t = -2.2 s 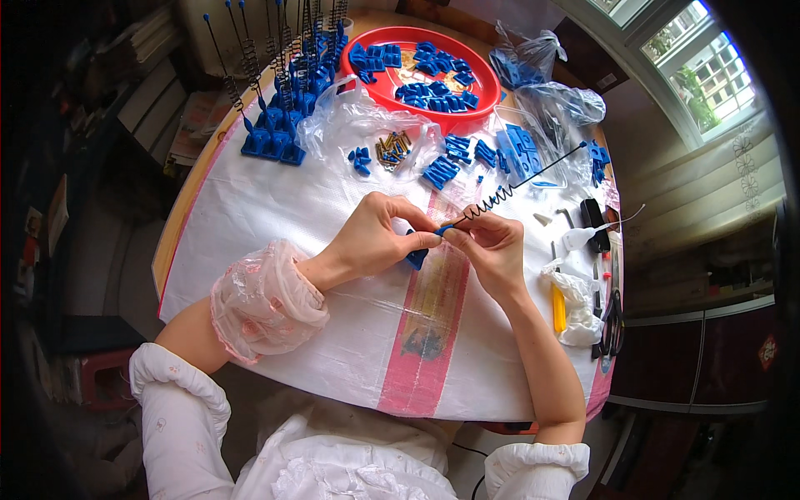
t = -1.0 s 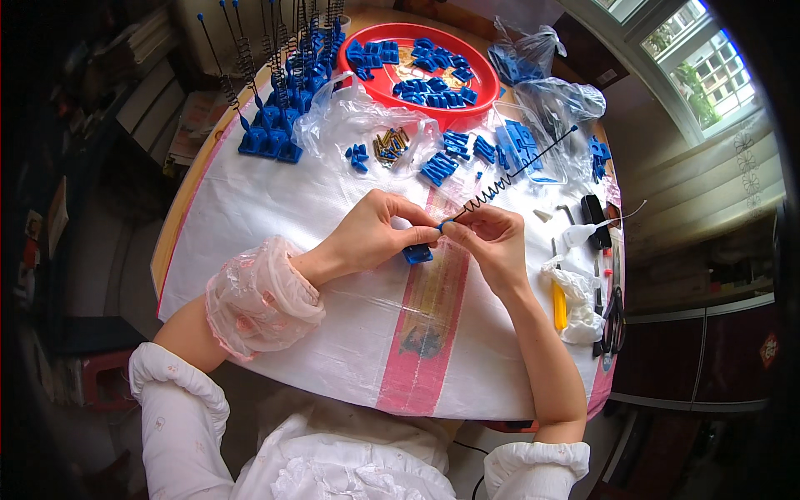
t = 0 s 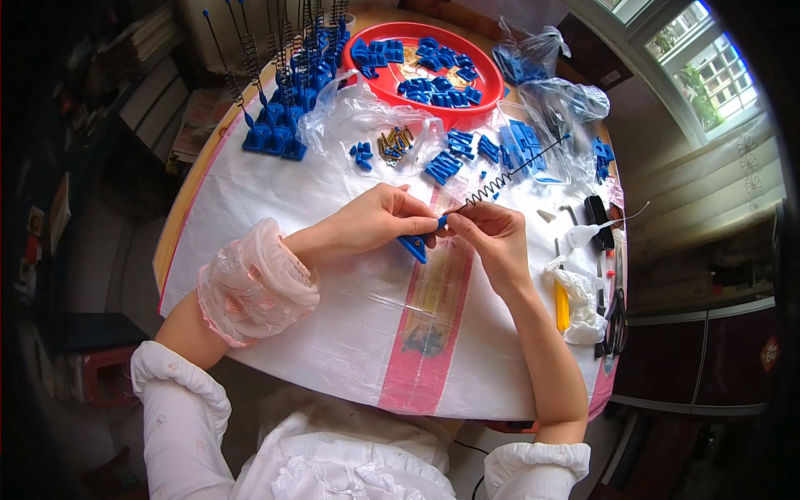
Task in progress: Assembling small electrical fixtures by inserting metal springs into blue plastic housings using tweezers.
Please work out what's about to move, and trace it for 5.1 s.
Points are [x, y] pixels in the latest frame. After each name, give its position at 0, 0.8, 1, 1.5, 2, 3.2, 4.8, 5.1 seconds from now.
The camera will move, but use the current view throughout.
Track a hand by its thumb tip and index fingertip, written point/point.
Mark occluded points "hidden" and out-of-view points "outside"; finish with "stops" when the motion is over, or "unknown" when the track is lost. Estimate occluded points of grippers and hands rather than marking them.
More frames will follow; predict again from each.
right hand: [452, 218]/[446, 217] [450, 219]/[445, 220] [450, 220]/[445, 216] [453, 227]/[448, 214] [455, 224]/[451, 209] [447, 234]/[449, 224] stops

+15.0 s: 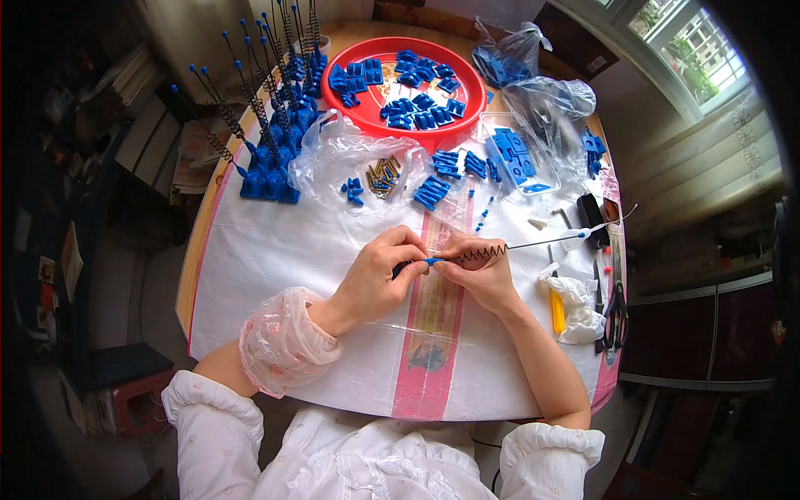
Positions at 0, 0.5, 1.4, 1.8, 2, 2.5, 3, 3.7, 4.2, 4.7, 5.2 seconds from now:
left hand: [423, 266]/[425, 266] [423, 266]/[423, 268] [423, 261]/[424, 253] [422, 260]/[426, 253] [423, 261]/[426, 251] [423, 260]/[427, 253] [422, 257]/[426, 249] [422, 258]/[426, 253] stops

